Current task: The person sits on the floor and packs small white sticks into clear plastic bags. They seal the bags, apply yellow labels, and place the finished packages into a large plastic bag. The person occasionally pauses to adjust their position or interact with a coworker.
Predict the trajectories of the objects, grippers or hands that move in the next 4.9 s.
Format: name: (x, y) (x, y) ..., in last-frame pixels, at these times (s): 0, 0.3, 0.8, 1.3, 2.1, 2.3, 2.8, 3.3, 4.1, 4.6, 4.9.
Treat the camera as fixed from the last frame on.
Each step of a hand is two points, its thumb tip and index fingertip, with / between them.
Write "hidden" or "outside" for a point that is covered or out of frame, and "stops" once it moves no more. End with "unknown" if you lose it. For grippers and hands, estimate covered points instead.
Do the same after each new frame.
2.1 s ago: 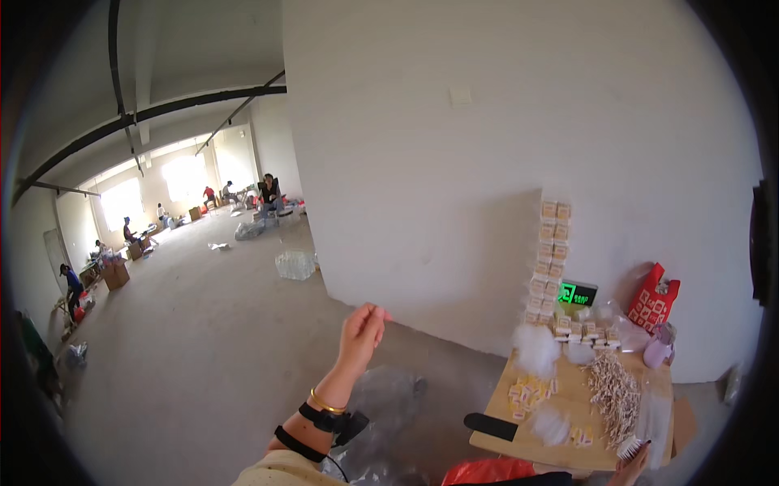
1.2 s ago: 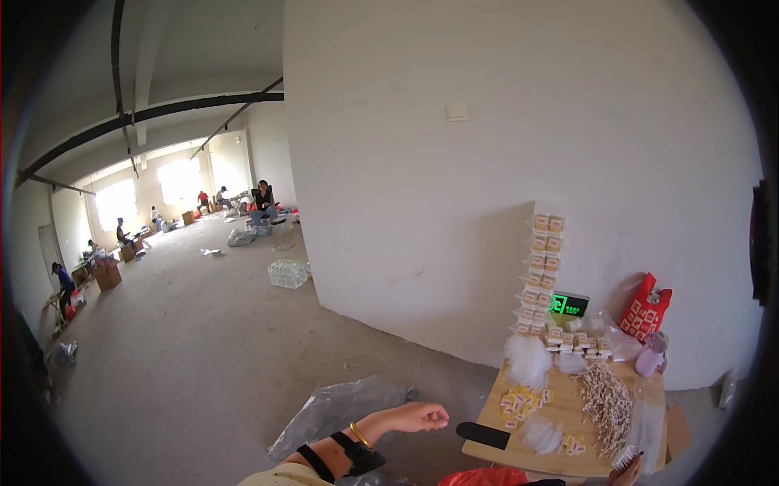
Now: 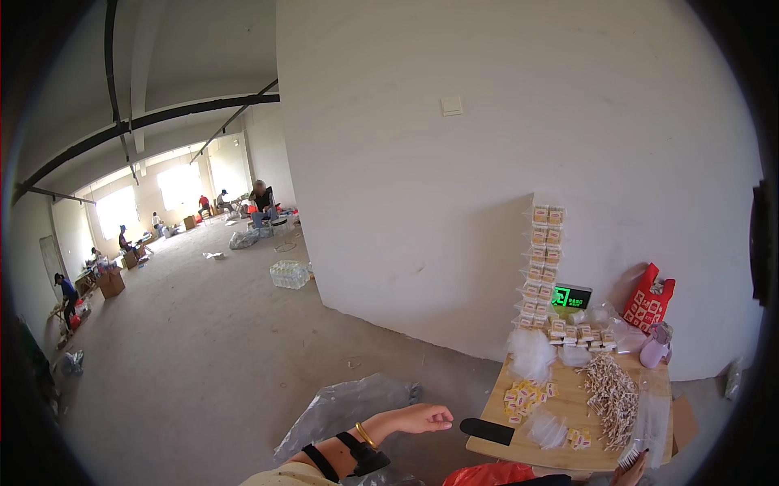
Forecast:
left hand: (449, 426)/(449, 421) (451, 426)/(449, 420) (450, 427)/(450, 422) (451, 429)/(451, 423) (457, 428)/(458, 422) (456, 429)/(456, 423) (489, 433)/(495, 428) outside outside outside outside

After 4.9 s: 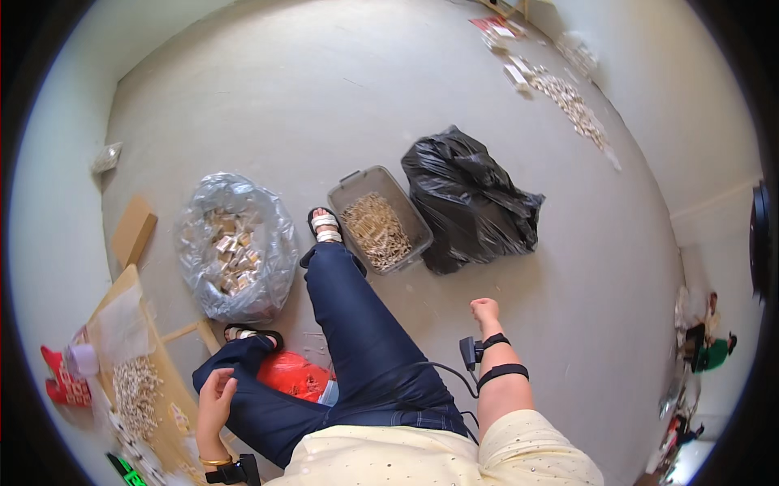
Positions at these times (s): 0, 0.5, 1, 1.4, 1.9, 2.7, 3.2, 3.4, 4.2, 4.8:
single cotton swab: hidden hidden hidden hidden hidden (430, 311) (423, 227) (407, 229) (241, 324) (246, 352)
left hand: (234, 382)/(232, 375) (234, 332)/(232, 329) (360, 258)/(350, 248) (363, 253)/(355, 242) (365, 254)/(360, 245) (371, 255)/(363, 241) (389, 229)/(389, 227) (402, 223)/(405, 227) (242, 321)/(247, 314) (245, 353)/(251, 344)
right hand: (471, 302)/(469, 303) (437, 323)/(437, 324) (421, 328)/(421, 329) (453, 298)/(451, 301) (452, 309)/(455, 311) (425, 312)/(426, 316) (420, 233)/(416, 235) (402, 241)/(400, 239) (240, 315)/(231, 288) (223, 320)/(216, 319)

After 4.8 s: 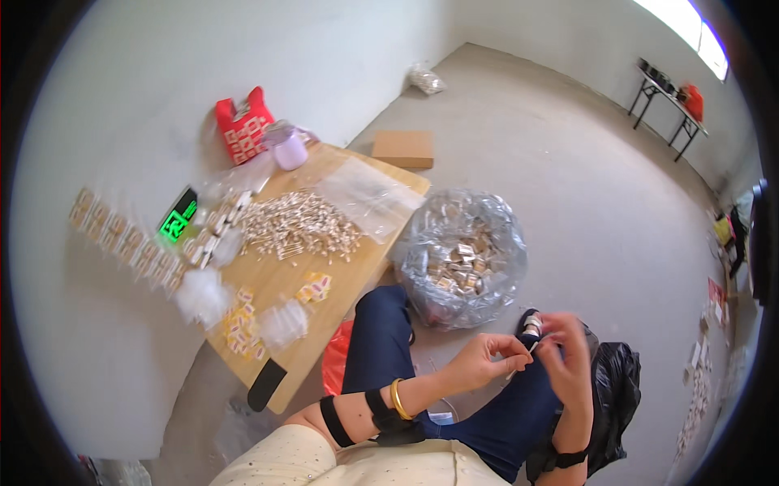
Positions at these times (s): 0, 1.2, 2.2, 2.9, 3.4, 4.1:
single cotton swab: (523, 361) (497, 360) hidden hidden hidden hidden
left hand: (527, 362)/(530, 360) (493, 365)/(493, 360) (379, 380)/(377, 380) (344, 401)/(342, 399) (384, 332)/(388, 327) outside
right hand: (554, 336)/(549, 330) (505, 361)/(511, 362) (514, 357)/(511, 352) (556, 370)/(552, 371) (642, 356)/(637, 360) unknown

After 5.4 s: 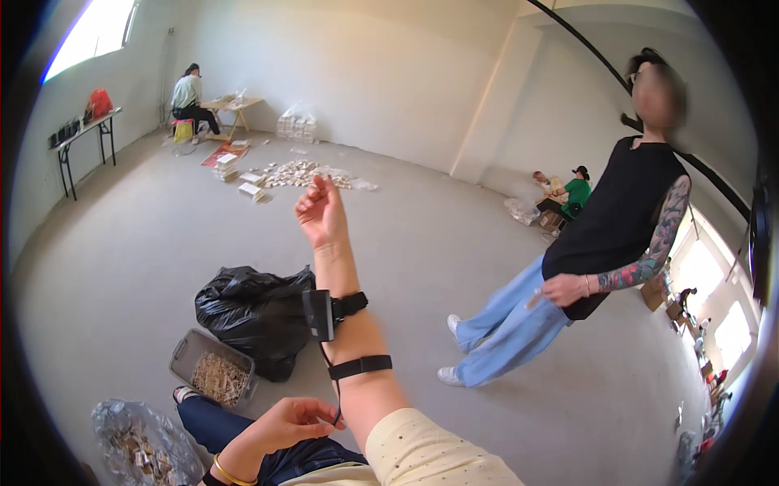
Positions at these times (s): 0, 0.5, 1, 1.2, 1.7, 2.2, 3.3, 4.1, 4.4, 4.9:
bundle of cotton swabs: hidden hidden hidden hidden hidden hidden hidden (155, 449) (120, 450) hidden
small clear plastic bag: hidden hidden hidden hidden hidden hidden hidden (155, 449) (118, 449) hidden
left hand: (333, 424)/(340, 417) (300, 398)/(306, 395) (103, 355)/(109, 355) (63, 364)/(64, 360) unknown
right hand: (331, 177)/(320, 178) (315, 169)/(301, 173) (228, 175)/(217, 187) (178, 208)/(170, 216) (89, 388)/(93, 394) (175, 472)/(172, 473) (183, 381)/(188, 377) (156, 442)/(154, 437) (122, 440)/(124, 439) unknown

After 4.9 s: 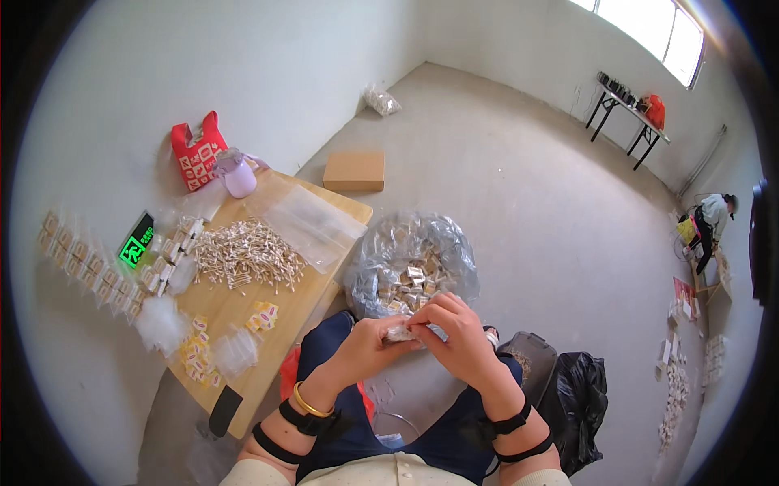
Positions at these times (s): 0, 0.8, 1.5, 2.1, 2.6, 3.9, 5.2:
bundle of cotton swabs: (403, 332) (392, 359) (383, 345) (410, 344) (437, 335) (394, 313) (334, 328)
small clear plastic bag: (403, 332) (395, 357) (386, 343) (405, 344) (418, 341) (238, 350) hidden
left hand: (418, 346)/(416, 328) (389, 361)/(385, 359) (348, 326)/(367, 332) (388, 329)/(395, 302) (402, 321)/(414, 295) (225, 341)/(227, 340) (314, 338)/(320, 334)
right hand: (423, 326)/(422, 323) (412, 363)/(422, 360) (427, 329)/(419, 325) (445, 323)/(432, 324) (477, 308)/(454, 323) (415, 289)/(405, 304) (347, 297)/(344, 313)

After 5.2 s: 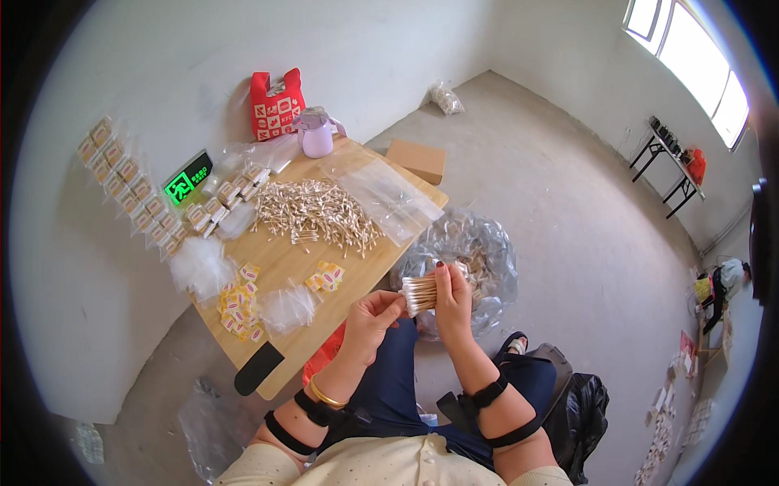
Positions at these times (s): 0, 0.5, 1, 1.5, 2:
bundle of cotton swabs: (421, 294) (453, 284) (533, 301) (606, 375) hidden
left hand: (402, 301)/(405, 299) (349, 278)/(348, 279) (316, 282)/(318, 274) (441, 274)/(442, 265) (481, 296)/(486, 290)
right hand: (443, 266)/(433, 281) (471, 267)/(462, 273) (542, 288)/(533, 295) (619, 373)/(611, 372) (565, 394)/(556, 399)

